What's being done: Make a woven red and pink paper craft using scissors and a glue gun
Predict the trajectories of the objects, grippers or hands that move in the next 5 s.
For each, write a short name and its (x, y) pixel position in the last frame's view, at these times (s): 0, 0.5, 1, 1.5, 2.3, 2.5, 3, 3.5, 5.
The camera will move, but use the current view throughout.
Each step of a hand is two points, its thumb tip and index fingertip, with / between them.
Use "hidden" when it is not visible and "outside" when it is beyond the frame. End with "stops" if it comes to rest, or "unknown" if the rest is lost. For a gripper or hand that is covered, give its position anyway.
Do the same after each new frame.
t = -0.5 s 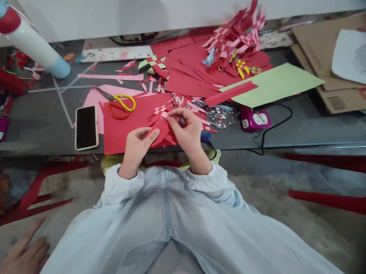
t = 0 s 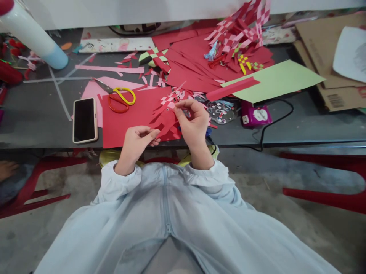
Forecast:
woven red and pink paper craft: (168, 115) (172, 115) (165, 123) (151, 135) (163, 135) (166, 134) (169, 130) (168, 131) (169, 134)
left hand: (163, 130)/(159, 136) (159, 157)/(160, 160) (161, 149)/(160, 141) (154, 146)/(155, 145) (171, 156)/(166, 156) (174, 158)/(169, 158) (173, 160)/(169, 163) (167, 157)/(164, 163) (167, 156)/(163, 166)
right hand: (176, 109)/(175, 108) (180, 110)/(179, 109) (173, 119)/(172, 119) (159, 131)/(158, 132) (172, 132)/(170, 133) (175, 131)/(174, 131) (178, 126)/(177, 126) (178, 126)/(178, 126) (177, 130)/(176, 130)

